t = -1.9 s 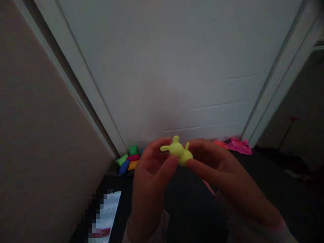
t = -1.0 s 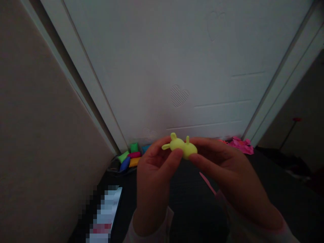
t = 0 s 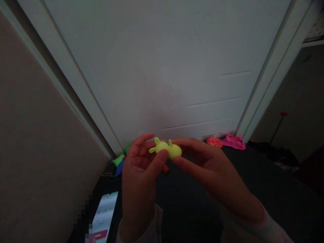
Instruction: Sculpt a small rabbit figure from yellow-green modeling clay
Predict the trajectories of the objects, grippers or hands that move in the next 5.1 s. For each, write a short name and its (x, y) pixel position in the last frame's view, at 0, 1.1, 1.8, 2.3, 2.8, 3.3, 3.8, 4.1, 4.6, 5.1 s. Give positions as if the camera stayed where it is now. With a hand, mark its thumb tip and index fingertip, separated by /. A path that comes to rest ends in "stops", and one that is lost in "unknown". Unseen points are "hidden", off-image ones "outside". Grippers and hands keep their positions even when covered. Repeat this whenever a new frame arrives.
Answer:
yellow-green clay rabbit figure: (168, 150) (174, 157) (175, 155) (174, 153) (173, 152) (174, 151) (177, 154) (178, 158) (176, 164) (175, 165)
left hand: (163, 150)/(152, 136) (172, 161)/(149, 129) (173, 160)/(152, 131) (168, 155)/(166, 145) (169, 154)/(166, 145) (170, 154)/(168, 142) (175, 166)/(169, 144) (177, 172)/(170, 149) (177, 183)/(167, 156) (177, 180)/(168, 159)
right hand: (173, 162)/(168, 145) (180, 167)/(174, 150) (181, 167)/(175, 150) (180, 165)/(176, 146) (179, 164)/(176, 145) (182, 159)/(178, 144) (184, 157)/(177, 145) (183, 160)/(176, 149) (185, 161)/(175, 151) (184, 163)/(173, 153)

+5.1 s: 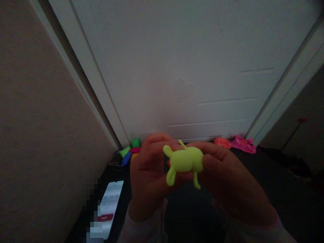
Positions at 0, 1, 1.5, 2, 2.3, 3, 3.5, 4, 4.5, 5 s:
yellow-green clay rabbit figure: (189, 160) (184, 143) (177, 143) (182, 142) (183, 143) (186, 145) (185, 145) (186, 145) (185, 144) (183, 143)
left hand: (191, 175)/(183, 153) (188, 159)/(182, 137) (178, 149)/(178, 140) (182, 148)/(182, 138) (184, 149)/(183, 142) (187, 152)/(185, 144) (188, 151)/(184, 143) (187, 152)/(183, 142) (186, 152)/(183, 142) (184, 151)/(181, 141)
right hand: (198, 159)/(187, 148) (189, 158)/(193, 140) (195, 149)/(192, 138) (192, 149)/(189, 138) (194, 151)/(191, 142) (194, 153)/(194, 146) (195, 153)/(193, 146) (195, 152)/(194, 147) (196, 150)/(196, 145) (200, 150)/(200, 143)

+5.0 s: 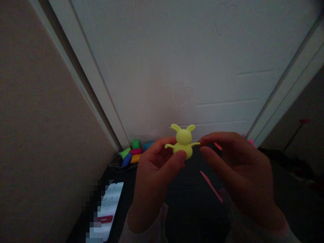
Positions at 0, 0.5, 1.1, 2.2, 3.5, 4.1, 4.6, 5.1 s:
yellow-green clay rabbit figure: (183, 143) (186, 143) (200, 140) (199, 145) (201, 148) (200, 148) (199, 147) (198, 145)
left hand: (184, 151)/(181, 141) (190, 155)/(182, 138) (180, 155)/(177, 143) (176, 156)/(181, 149) (179, 157)/(183, 154) (180, 156)/(183, 153) (182, 158)/(186, 151) (178, 155)/(183, 150)
right hand: (200, 150)/(200, 144) (196, 152)/(195, 140) (199, 150)/(195, 145) (201, 153)/(194, 145) (199, 159)/(196, 145) (200, 159)/(196, 145) (201, 155)/(197, 147) (201, 155)/(197, 146)

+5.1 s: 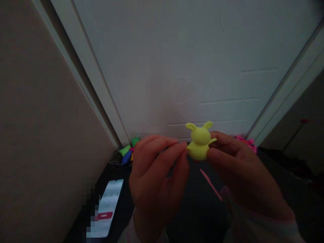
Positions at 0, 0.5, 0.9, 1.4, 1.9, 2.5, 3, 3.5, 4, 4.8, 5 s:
yellow-green clay rabbit figure: (199, 143) (200, 142) (200, 141) (200, 140) (197, 142) (196, 142) (197, 141) (196, 141) (199, 137) (186, 142) (188, 142)
left hand: (179, 153)/(185, 148) (180, 154)/(184, 149) (180, 153)/(183, 148) (182, 155)/(182, 155) (179, 153)/(185, 142) (180, 153)/(182, 143) (178, 153)/(180, 145) (179, 153)/(184, 145) (190, 155)/(174, 127) (187, 153)/(178, 131) (190, 154)/(180, 132)

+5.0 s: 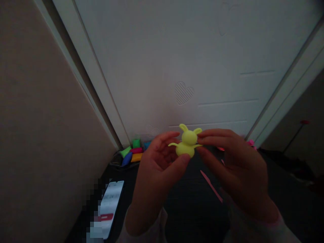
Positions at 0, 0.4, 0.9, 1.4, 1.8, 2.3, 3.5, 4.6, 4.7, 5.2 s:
right hand: (199, 151)/(197, 144) (198, 150)/(197, 147) (199, 154)/(198, 144) (198, 156)/(199, 149) (198, 157)/(197, 151) (197, 156)/(197, 153) (202, 151)/(201, 149) (206, 155)/(204, 148) (202, 159)/(202, 147) (199, 159)/(201, 146)

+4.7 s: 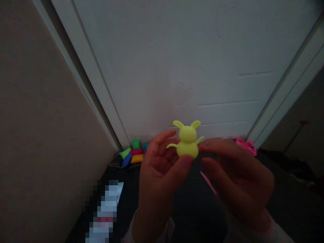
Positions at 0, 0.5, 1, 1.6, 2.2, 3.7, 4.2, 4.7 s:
yellow-green clay rabbit figure: (188, 142) (189, 143) (189, 142) (190, 144) (190, 149) (187, 144) (192, 147) (193, 148)
left hand: (191, 155)/(175, 132) (193, 155)/(177, 133) (193, 154)/(177, 132) (193, 158)/(177, 132) (192, 163)/(179, 135) (189, 157)/(176, 133) (194, 160)/(180, 135) (195, 161)/(181, 135)
right hand: (201, 161)/(201, 150) (199, 161)/(200, 148) (198, 161)/(199, 149) (209, 154)/(210, 140) (198, 154)/(198, 146) (207, 148)/(203, 143) (203, 151)/(200, 146) (202, 151)/(200, 145)

